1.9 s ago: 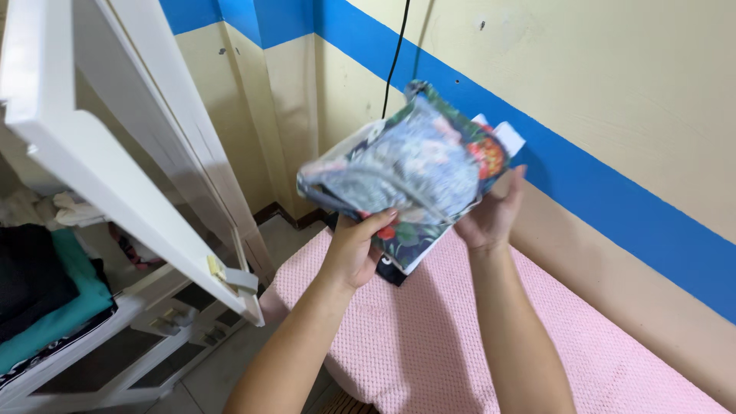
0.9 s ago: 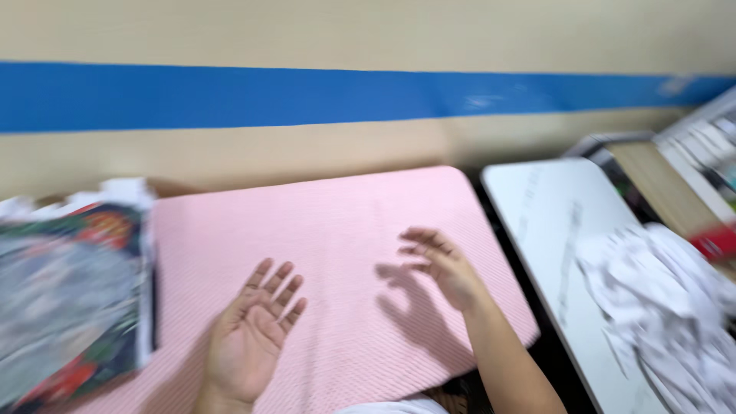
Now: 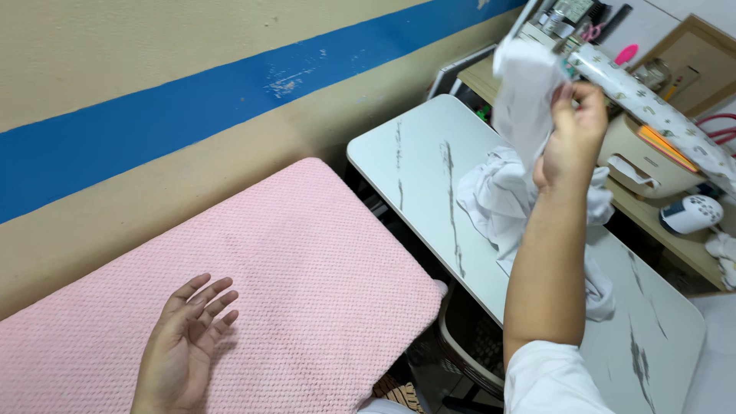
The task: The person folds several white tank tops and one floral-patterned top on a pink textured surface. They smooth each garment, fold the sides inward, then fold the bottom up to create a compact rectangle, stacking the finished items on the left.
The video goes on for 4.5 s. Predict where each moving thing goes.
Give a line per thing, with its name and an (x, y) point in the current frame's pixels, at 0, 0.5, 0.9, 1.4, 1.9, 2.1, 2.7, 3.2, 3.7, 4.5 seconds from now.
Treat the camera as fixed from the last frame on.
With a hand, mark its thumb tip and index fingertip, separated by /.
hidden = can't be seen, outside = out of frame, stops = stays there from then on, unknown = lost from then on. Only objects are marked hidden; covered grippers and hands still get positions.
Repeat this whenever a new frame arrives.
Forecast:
white tank top: (527, 109) (278, 154) (208, 292) (201, 285) (210, 296) (222, 286) (158, 342) (130, 338) (133, 352) (186, 362)
left hand: (196, 303)/(207, 281) (140, 305)/(47, 293) (111, 353)/(62, 337) (52, 376)/(8, 376) (41, 385)/(18, 382) (180, 334)/(173, 322) (64, 369)/(57, 347) outside (106, 366)/outside (134, 389)/(158, 343)
right hand: (565, 85)/(562, 89) (357, 47)/(311, 25) (280, 203)/(283, 178) (280, 220)/(286, 222) (290, 204)/(283, 208) (274, 219)/(258, 228) (259, 327)/(243, 317) (255, 249)/(258, 236) (149, 291)/(147, 281) (188, 288)/(166, 262)

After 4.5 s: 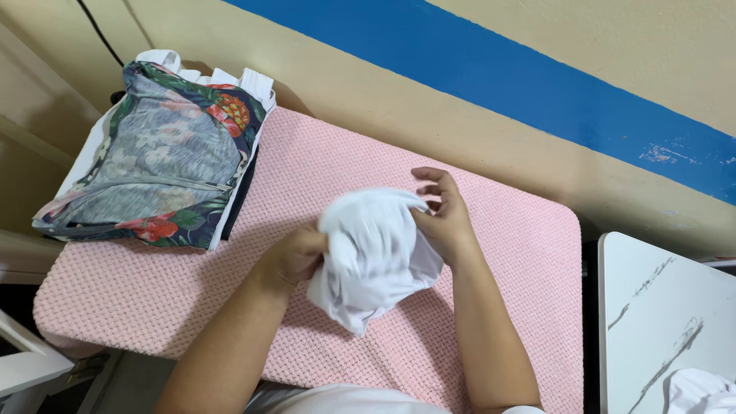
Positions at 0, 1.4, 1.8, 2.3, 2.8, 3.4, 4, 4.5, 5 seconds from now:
white tank top: (370, 255) (420, 228) (441, 211) (413, 138) outside (353, 68) (408, 108) (441, 263) (455, 280)
left hand: (346, 242)/(372, 227) (403, 262)/(439, 208) (400, 217)/(424, 178) outside outside outside (257, 262)/(250, 242) (476, 384)/(507, 371) (384, 324)/(358, 316)
right hand: (410, 209)/(417, 179) (466, 197)/(460, 150) (522, 161)/(518, 154) (605, 153)/(655, 77) (675, 9)/(715, 14) (710, 77)/(690, 77) outside (565, 245)/(593, 225) (555, 375)/(563, 389)

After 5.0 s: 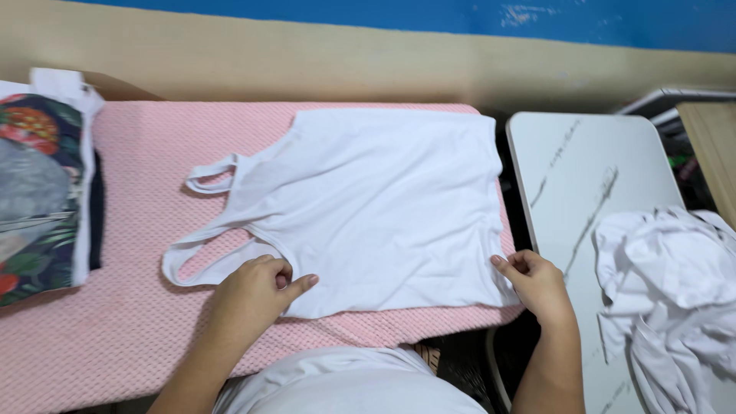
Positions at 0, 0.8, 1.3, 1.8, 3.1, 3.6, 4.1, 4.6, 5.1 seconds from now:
white tank top: (374, 213) (487, 39) outside (393, 210) (364, 218) (355, 220) (342, 223) (358, 229) (368, 208)
left hand: (309, 283)/(285, 286) outside outside (312, 325)/(326, 299) (162, 289)/(159, 265) (215, 151)/(208, 135) (149, 201)/(134, 182) (294, 140)/(274, 140) (279, 99)/(267, 98)
right hand: (494, 261)/(506, 271) outside outside (530, 294)/(528, 284) (399, 221)/(406, 183) (410, 141)/(427, 113) (413, 149)/(425, 124) (466, 122)/(477, 109) (473, 89)/(483, 83)

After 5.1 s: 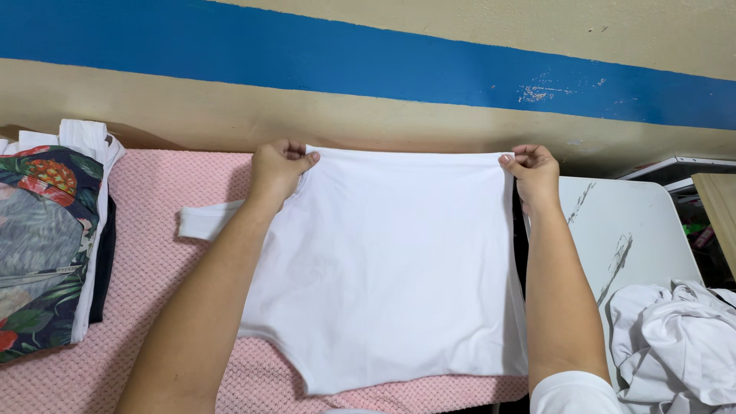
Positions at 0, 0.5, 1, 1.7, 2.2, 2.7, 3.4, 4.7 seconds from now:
white tank top: (391, 265) (385, 272) (391, 283) (377, 277) (379, 272) (379, 272) (364, 265) (375, 251)
left hand: (316, 154)/(305, 153) (307, 191)/(311, 181) (303, 277)/(309, 254) (182, 193)/(173, 202) (291, 209)/(293, 191) (309, 232)/(290, 195) (331, 376)/(335, 351) (281, 320)/(275, 289)
right hand: (501, 156)/(512, 151) (517, 192)/(519, 185) (513, 251)/(513, 241) (502, 197)/(511, 205) (454, 187)/(463, 177) (457, 212)/(473, 183) (526, 341)/(522, 325) (512, 242)/(516, 227)

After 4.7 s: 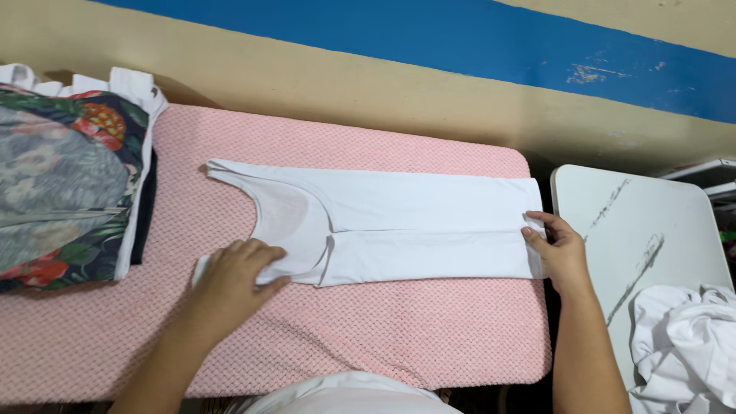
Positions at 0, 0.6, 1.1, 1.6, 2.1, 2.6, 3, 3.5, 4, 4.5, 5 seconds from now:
white tank top: (385, 228) (327, 223) (310, 223) (263, 218) (158, 221) outside (38, 183) (57, 174) stops
white tank top: hidden hidden hidden hidden hidden hidden hidden hidden hidden outside (686, 173)
left hand: (289, 284)/(285, 254) (311, 210)/(341, 200) (243, 248)/(236, 191) (305, 235)/(301, 207) (82, 237)/(162, 191) outside (39, 252)/(16, 229) (70, 269)/outside (310, 222)/(306, 187) (382, 238)/(383, 199) (356, 178)/(328, 124)
right hand: (522, 232)/(527, 218) (365, 246)/(356, 194) (402, 231)/(409, 203) (326, 245)/(334, 186) (324, 201)/(225, 267) outside (110, 142)/(102, 107) (187, 150)/(197, 116) (569, 229)/(582, 216) outside outside

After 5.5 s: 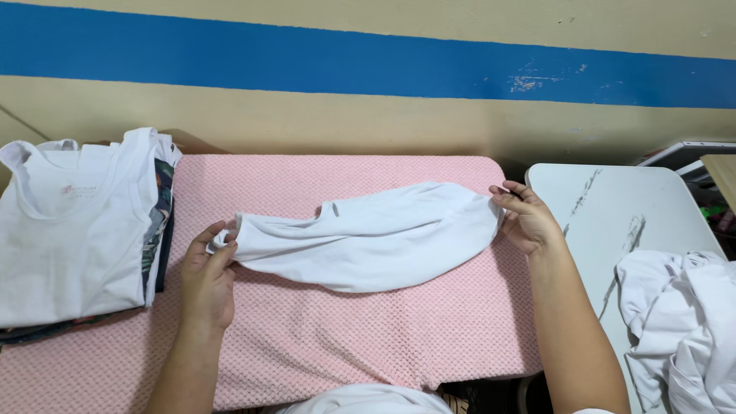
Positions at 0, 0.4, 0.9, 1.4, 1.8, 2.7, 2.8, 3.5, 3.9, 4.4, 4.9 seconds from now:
white tank top: (368, 239) (384, 277) (395, 275) (368, 229) (305, 248) (328, 252) (325, 248) (304, 252) (316, 181) (309, 236) (362, 123)
left hand: (233, 246)/(223, 224) (269, 327)/(271, 307) (377, 293)/(356, 275) (288, 156)/(297, 158) (374, 227)/(367, 223) (314, 258)/(301, 223) (333, 268)/(323, 233) (303, 290)/(321, 230) (207, 230)/(200, 193) (260, 169)/(275, 137) (216, 165)/(204, 144)
right hand: (500, 199)/(506, 185) (523, 209)/(524, 196) (510, 234)/(515, 229) (570, 177)/(577, 152) (384, 214)/(377, 183) (365, 198)/(346, 181) (349, 199)/(341, 186) (316, 239)/(305, 211) (472, 110)/(452, 104) (367, 186)/(355, 140) outside

